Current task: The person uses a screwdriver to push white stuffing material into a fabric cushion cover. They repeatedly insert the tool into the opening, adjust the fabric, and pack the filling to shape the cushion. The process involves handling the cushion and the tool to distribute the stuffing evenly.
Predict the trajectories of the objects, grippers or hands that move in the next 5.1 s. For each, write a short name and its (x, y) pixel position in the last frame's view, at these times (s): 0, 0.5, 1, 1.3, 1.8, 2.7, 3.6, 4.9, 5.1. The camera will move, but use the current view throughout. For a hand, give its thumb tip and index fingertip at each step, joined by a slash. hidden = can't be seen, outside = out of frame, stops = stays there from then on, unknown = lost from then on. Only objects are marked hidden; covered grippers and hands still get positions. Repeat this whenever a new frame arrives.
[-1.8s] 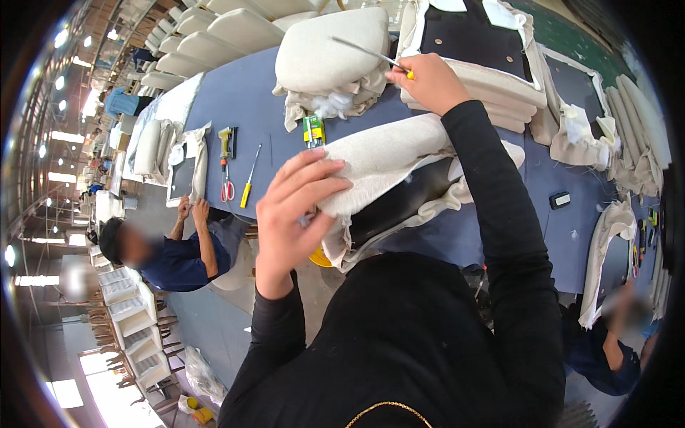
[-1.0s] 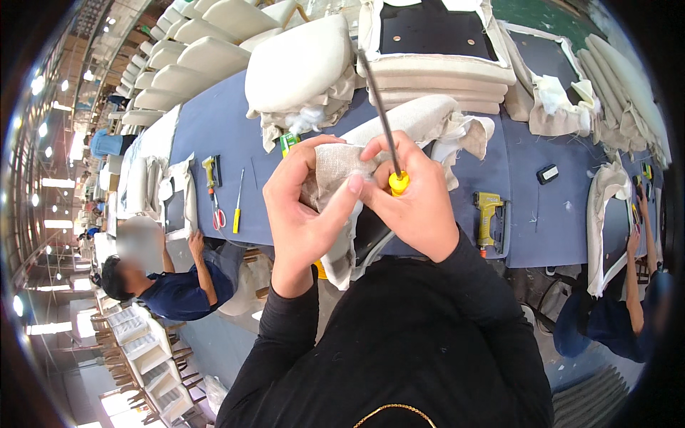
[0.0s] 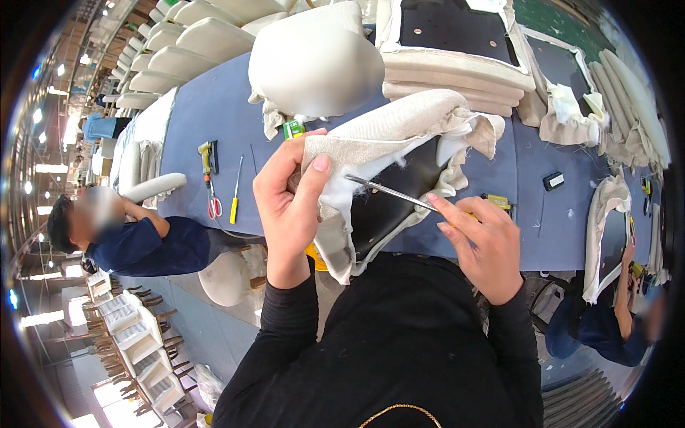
beige fabric seat cushion with black base: (393, 174) (394, 171) (397, 167) (401, 166) (392, 206) (387, 205) (396, 202) (482, 203) (484, 207)
large screwdriver with yellow and blue handle: (428, 205) (423, 194) (443, 204) (431, 194) (470, 247) (496, 254) (503, 256) (564, 215) (563, 219)
left hand: (325, 162)/(325, 149) (335, 181)/(335, 164) (314, 150)/(319, 136) (321, 155)/(326, 141) (372, 297)/(382, 171) (397, 282)/(405, 176) (401, 292)/(390, 211) (456, 275)/(470, 246) (462, 273)/(478, 249)
right hand: (444, 226)/(434, 194) (428, 213)/(422, 183) (455, 216)/(453, 196) (444, 211)/(441, 188) (475, 259)/(479, 233) (491, 270)/(498, 237) (502, 270)/(509, 240) (548, 211)/(517, 178) (543, 210)/(514, 186)

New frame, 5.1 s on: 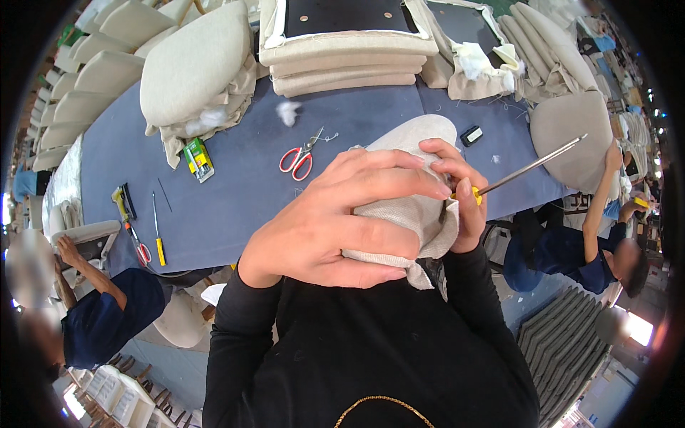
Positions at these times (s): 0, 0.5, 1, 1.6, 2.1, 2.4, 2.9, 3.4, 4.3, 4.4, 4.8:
beige fabric seat cushion with black base: (398, 198) (414, 188) (390, 205) (397, 196) (351, 212) (333, 210) (318, 206) (327, 198) (328, 175) (330, 173) (336, 195)
large screwdriver with yellow and blue handle: (492, 187) (614, 177) (525, 136) (512, 137) (577, 143) (520, 143) (267, 187) (345, 211) (334, 235) (336, 244) (334, 275)
left hand: (391, 274)/(400, 249) (404, 249)/(422, 160) (402, 279)/(431, 200) (412, 283)/(446, 202) (364, 244)/(402, 166) (427, 215)/(429, 143) (291, 232)/(286, 206) (343, 242)/(342, 218) (329, 261)/(320, 237) (331, 269)/(322, 244) (329, 302)/(322, 273)
right hand: (467, 184)/(429, 163) (608, 190)/(597, 158) (523, 142)/(509, 121) (504, 124)/(499, 121) (579, 155)/(547, 106) (509, 189)/(481, 68) (382, 204)/(357, 183) (355, 108)/(373, 115) (430, 211)/(402, 132) (432, 221)/(408, 146) (433, 254)/(420, 195)

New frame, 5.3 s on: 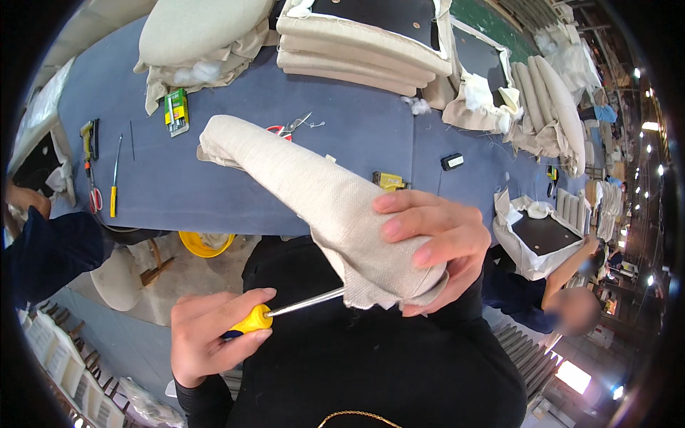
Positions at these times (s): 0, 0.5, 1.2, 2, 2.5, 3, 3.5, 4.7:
beige fabric seat cushion with black base: (332, 209) (324, 218) (318, 221) (314, 231) (330, 236) (347, 230) (370, 249) (383, 277)
large screwdriver with yellow and blue handle: (284, 310) (271, 321) (270, 327) (255, 324) (171, 353) (94, 344) (182, 302) (452, 208)
left hand: (269, 328)/(267, 291) (257, 338)/(253, 299) (258, 341)/(253, 306) (241, 338)/(239, 302) (169, 359)/(176, 346) (164, 426)/(117, 271) (315, 378)/(200, 193) (414, 352)/(454, 299)
right hand: (393, 301)/(410, 256) (381, 320)/(414, 237) (380, 312)/(391, 267) (373, 321)/(386, 286) (377, 317)/(392, 276) (375, 289)/(384, 179) (391, 299)/(387, 196) (505, 223)/(454, 203)

